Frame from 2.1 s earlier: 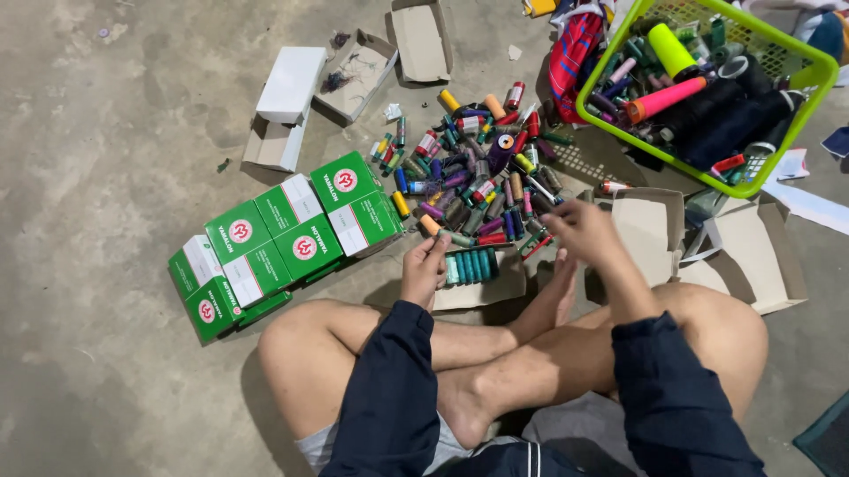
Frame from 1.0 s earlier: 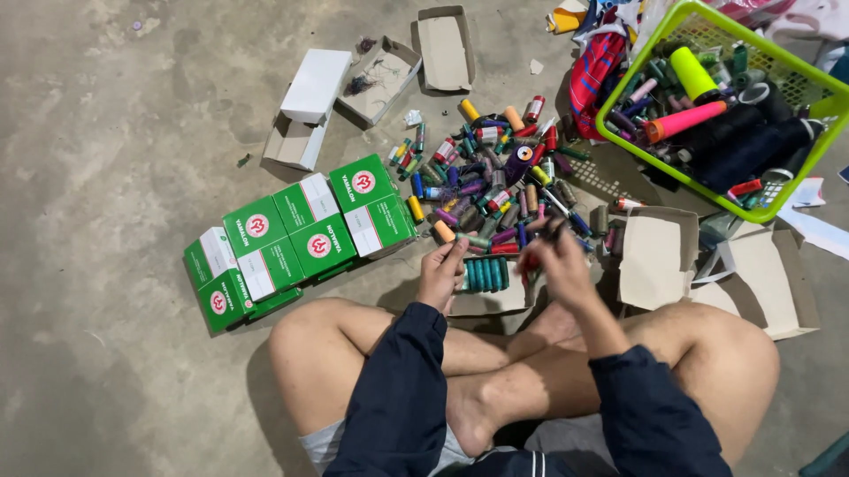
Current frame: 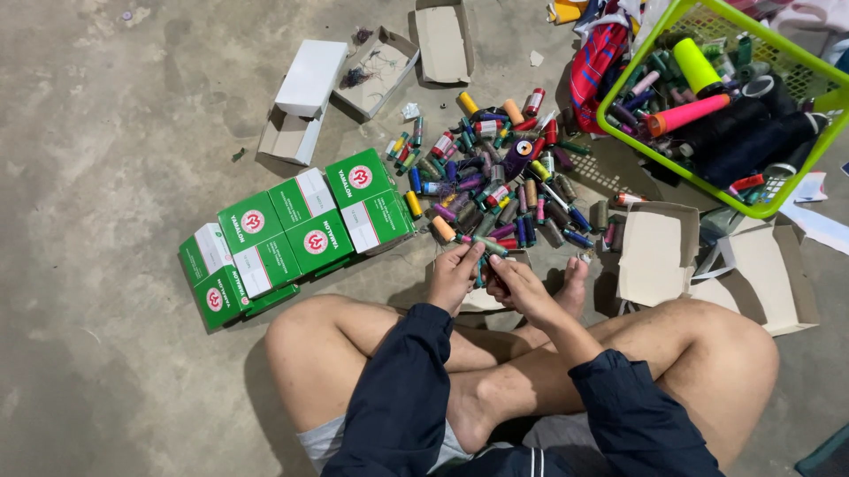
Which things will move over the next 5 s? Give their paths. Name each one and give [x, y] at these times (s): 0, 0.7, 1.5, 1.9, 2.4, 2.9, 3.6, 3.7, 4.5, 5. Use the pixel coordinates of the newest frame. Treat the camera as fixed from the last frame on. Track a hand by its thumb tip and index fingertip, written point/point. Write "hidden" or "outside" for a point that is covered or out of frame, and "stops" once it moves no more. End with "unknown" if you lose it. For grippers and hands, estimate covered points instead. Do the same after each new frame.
gray-green thread spool: hidden hidden hidden hidden [539, 221] [478, 282] hidden hidden hidden hidden
left hand: [480, 246]/[486, 253] [485, 243]/[488, 261] [479, 240]/[484, 252] [478, 240]/[484, 241] [477, 248]/[484, 241] [485, 247]/[492, 239] [510, 269]/[519, 260] [487, 253]/[490, 247] [412, 183]/[411, 174] [397, 159]/[401, 157]
right hand: [492, 252]/[488, 280] [491, 248]/[491, 282] [515, 238]/[495, 268] [544, 228]/[580, 195] [547, 228]/[549, 223] [465, 290]/[460, 283] [514, 239]/[515, 232] [506, 238]/[503, 234] [412, 67]/[404, 70] [368, 68]/[360, 66]

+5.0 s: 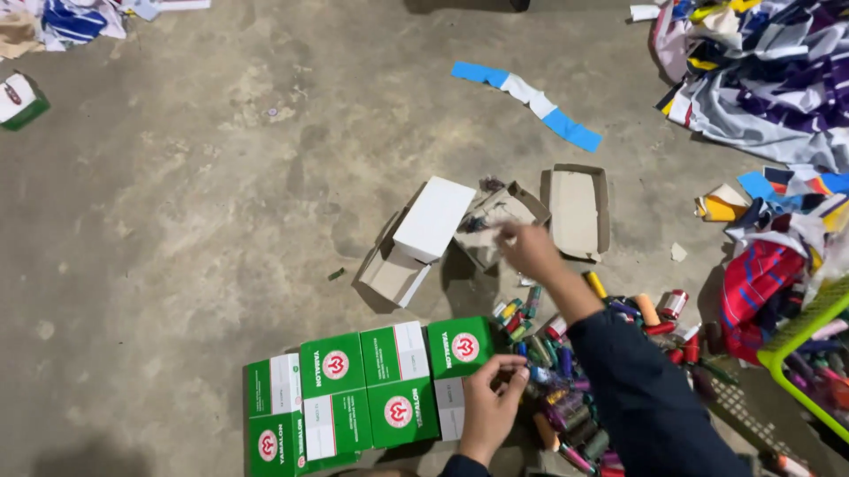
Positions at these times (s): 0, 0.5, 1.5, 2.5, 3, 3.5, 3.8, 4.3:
shallow cardboard tray: [499, 223] [502, 270] [506, 275] [535, 280] [574, 474] outside outside outside
purple thread tangle: [491, 184] [491, 184] [518, 208] [533, 291] outside outside outside outside
dark thread tangle: [475, 224] [482, 250] [498, 305] [518, 317] outside outside outside outside
left hand: [525, 369]/[528, 365] [509, 323]/[505, 302] [488, 314]/[483, 315] [487, 322]/[486, 317] outside outside outside outside
right hand: [499, 238]/[489, 231] [517, 285]/[507, 271] [518, 201]/[513, 196] [553, 325]/[552, 314] outside outside outside outside

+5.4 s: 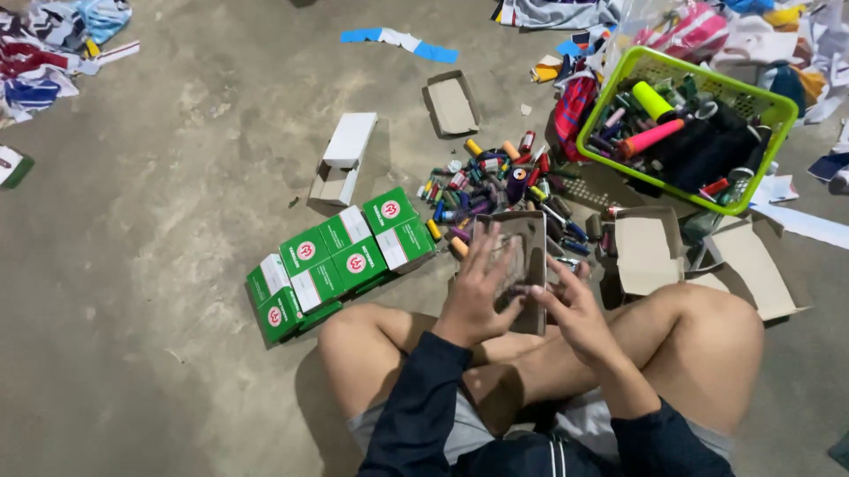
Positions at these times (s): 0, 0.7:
left hand: [522, 295]/[517, 238] [520, 299]/[520, 299]
right hand: [528, 287]/[538, 247] [547, 282]/[549, 258]

